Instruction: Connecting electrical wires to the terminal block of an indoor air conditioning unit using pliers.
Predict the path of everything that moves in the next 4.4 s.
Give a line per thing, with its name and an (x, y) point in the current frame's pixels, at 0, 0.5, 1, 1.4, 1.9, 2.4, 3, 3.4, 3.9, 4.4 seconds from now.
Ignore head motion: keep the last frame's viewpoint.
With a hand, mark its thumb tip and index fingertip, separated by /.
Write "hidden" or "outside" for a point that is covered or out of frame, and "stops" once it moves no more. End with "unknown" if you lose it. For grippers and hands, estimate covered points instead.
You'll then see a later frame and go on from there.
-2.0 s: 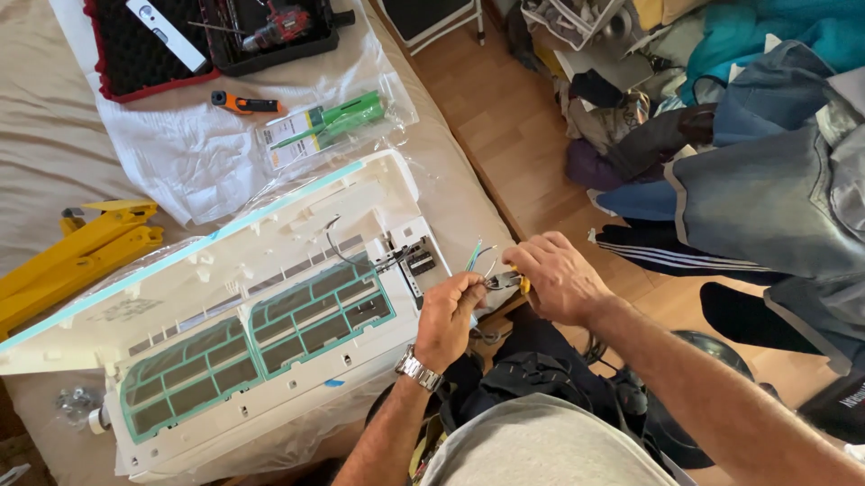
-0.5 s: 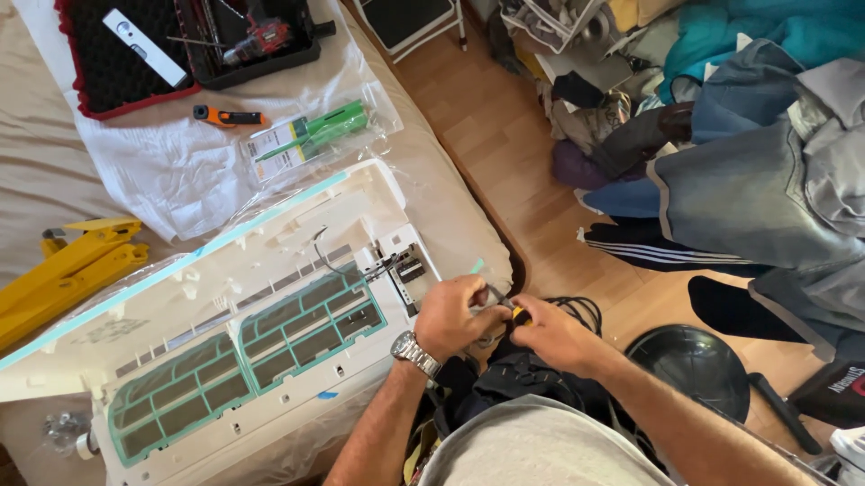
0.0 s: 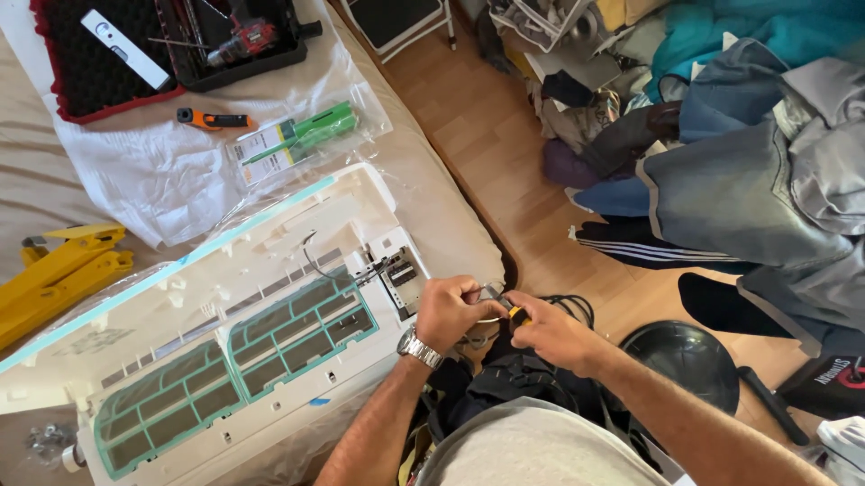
yellow and black pliers: (514, 312) (518, 300) (566, 261) (592, 255) (497, 270) (408, 330) (387, 341) (386, 344) (384, 349) (414, 369)
electrical cable with colored wires: (481, 294) (482, 285) (468, 260) (459, 250) (442, 263) (412, 295) (388, 310) (385, 312) (388, 308) (401, 319)
left hand: (509, 309)/(469, 307) (515, 297)/(473, 299) (504, 275)/(468, 283) (464, 267)/(469, 265) (442, 278)/(436, 275) (391, 347)/(397, 356) (373, 359)/(379, 364) (374, 372)/(366, 368) (366, 363)/(370, 380) (406, 292)/(404, 281)
right hand: (515, 344)/(495, 316) (517, 337)/(507, 289) (553, 283)/(545, 262) (576, 249)/(574, 251) (466, 283)/(474, 271) (395, 344)/(395, 342) (376, 359)/(371, 356) (372, 363)/(370, 361) (371, 369)/(373, 367) (396, 390)/(399, 377)

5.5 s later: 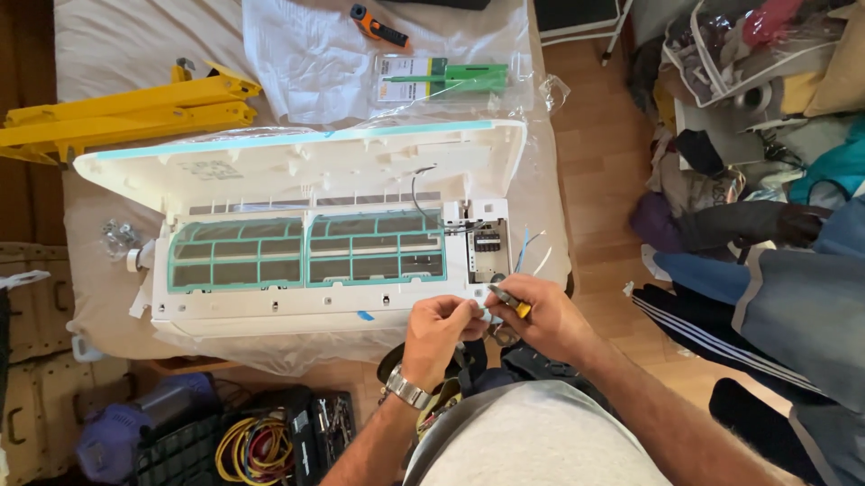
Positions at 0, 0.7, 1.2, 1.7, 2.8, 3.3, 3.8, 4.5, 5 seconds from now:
yellow and black pliers: (516, 305) (511, 311) (510, 311) (513, 315) (540, 320) (538, 301) (522, 315) stops
left hand: (476, 304)/(482, 313) (476, 314)/(474, 328) (477, 316)/(473, 328) (474, 324)/(472, 328) (518, 270)/(511, 254) (493, 305)/(496, 297) (477, 305)/(485, 338) (483, 313)/(479, 320) (476, 315)/(474, 337)
right hand: (492, 304)/(492, 302) (488, 314)/(491, 314) (490, 314)/(491, 314) (490, 317)/(495, 319) (508, 315)/(510, 318) (505, 301)/(502, 295) (497, 306)/(511, 317) (497, 310)/(502, 317) (495, 315)/(503, 321)

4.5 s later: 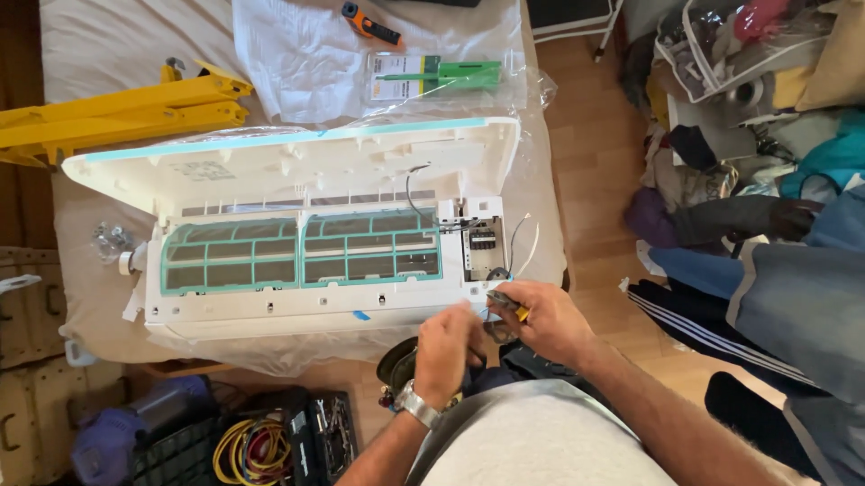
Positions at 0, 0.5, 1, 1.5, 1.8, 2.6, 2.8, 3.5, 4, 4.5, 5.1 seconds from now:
yellow and black pliers: (516, 309) (514, 313) (516, 317) (511, 336) (559, 304) (533, 298) (531, 301) (526, 304) (526, 302) (523, 301) (537, 309)
electrical cable with colored wires: (508, 277) (506, 277) (508, 281) (507, 285) (503, 274) (507, 294) (507, 288) (503, 291) (501, 288) (501, 287) (515, 283)
left hand: (478, 312)/(474, 319) (471, 313)/(470, 335) (479, 318)/(479, 335) (519, 250)/(509, 237) (489, 265)/(484, 247) (481, 317)/(490, 310) (491, 317)/(489, 328) (488, 314)/(490, 332) (489, 316)/(489, 338) (483, 322)/(478, 323) (505, 312)/(521, 277)
right hand: (492, 308)/(497, 314) (490, 313)/(498, 319) (493, 316)/(495, 319) (491, 339)/(489, 326) (521, 297)/(517, 293) (499, 311)/(503, 295) (499, 312)/(502, 301) (499, 309)/(500, 300) (505, 308)/(502, 309) (503, 311)/(500, 310) (504, 320)/(506, 305)

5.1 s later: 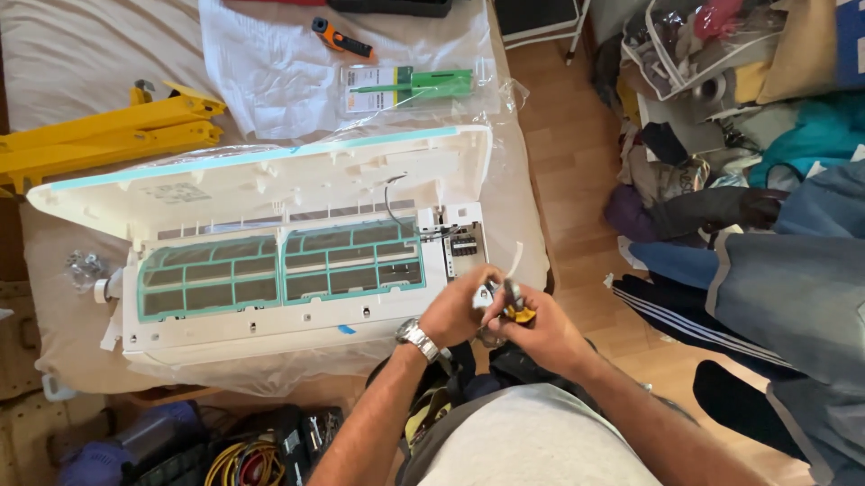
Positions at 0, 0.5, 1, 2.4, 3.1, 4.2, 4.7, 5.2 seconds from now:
yellow and black pliers: (516, 311) (570, 292) (562, 298) (525, 284) (533, 293) (599, 279) (624, 285) (552, 281)
electrical cable with colored wires: (495, 286) (484, 272) (483, 270) (490, 274) (499, 276) (510, 284) (468, 273) (457, 239)
left hand: (487, 315)/(500, 279) (496, 277)/(500, 269) (496, 269)/(505, 267) (492, 284)/(504, 274) (517, 272)/(516, 267) (536, 311)/(518, 245) (479, 280)/(483, 272) (471, 248)/(470, 243)
right hand: (485, 324)/(486, 309) (542, 291)/(545, 262) (544, 308)/(544, 283) (516, 296)/(515, 271) (517, 310)/(542, 304) (560, 288)/(577, 290) (588, 294)/(602, 299) (524, 298)/(534, 295)

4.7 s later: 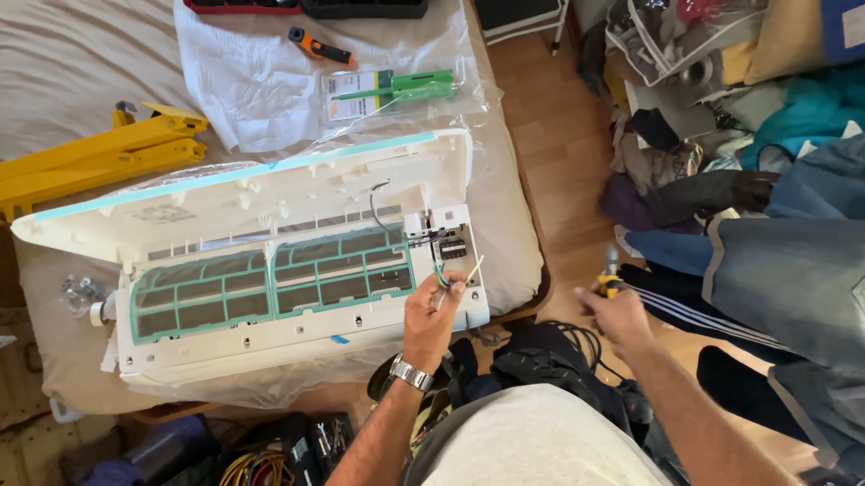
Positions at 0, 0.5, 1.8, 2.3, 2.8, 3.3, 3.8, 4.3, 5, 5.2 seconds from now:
yellow and black pliers: (610, 282) (536, 283) (512, 251) (478, 252) (489, 256) (482, 259) (474, 260) (474, 262) (480, 257) (480, 257)
electrical cable with colored wires: (449, 281) (437, 246) (462, 254) (451, 244) (462, 254) (458, 255) stops
left hand: (461, 287)/(464, 279) (452, 255)/(451, 250) (465, 267)/(460, 263) (447, 244)/(446, 244) (447, 260)/(453, 258) (452, 254)/(444, 249) (450, 254)/(446, 254) (452, 257)/(448, 254) stops
right hand: (575, 293)/(589, 297) (508, 303)/(518, 299) (479, 262)/(498, 260) (441, 252)/(457, 258) (457, 258)/(469, 263) (451, 263)/(458, 264) (442, 262)/(451, 265) (446, 259)/(454, 271) (447, 256)/(453, 258) (449, 257)/(454, 258)

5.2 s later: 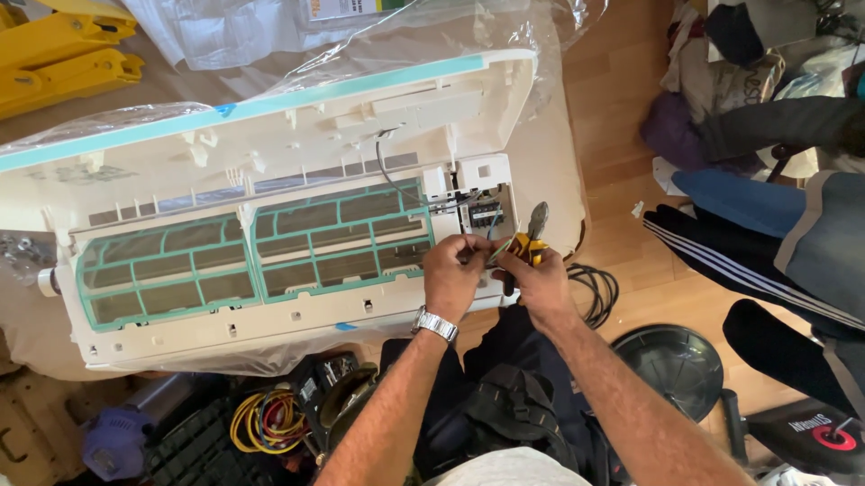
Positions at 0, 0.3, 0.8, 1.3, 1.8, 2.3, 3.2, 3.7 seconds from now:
yellow and black pliers: (530, 246) (530, 245) (527, 242) (529, 228) (532, 228) (540, 292) (377, 289) (377, 289)
left hand: (489, 257)/(493, 252) (487, 256)/(489, 244) (488, 245)/(491, 247) (477, 236)/(481, 237) (481, 243)/(481, 238) (492, 262)/(488, 254) (494, 271)/(492, 253) (494, 274)/(496, 269)
right hand: (491, 251)/(496, 250) (491, 251)/(496, 250) (494, 249)/(501, 257) (488, 232)/(502, 247) (498, 239)/(515, 254) (511, 301)/(518, 272) (585, 381)/(585, 375) (624, 457)/(637, 438)

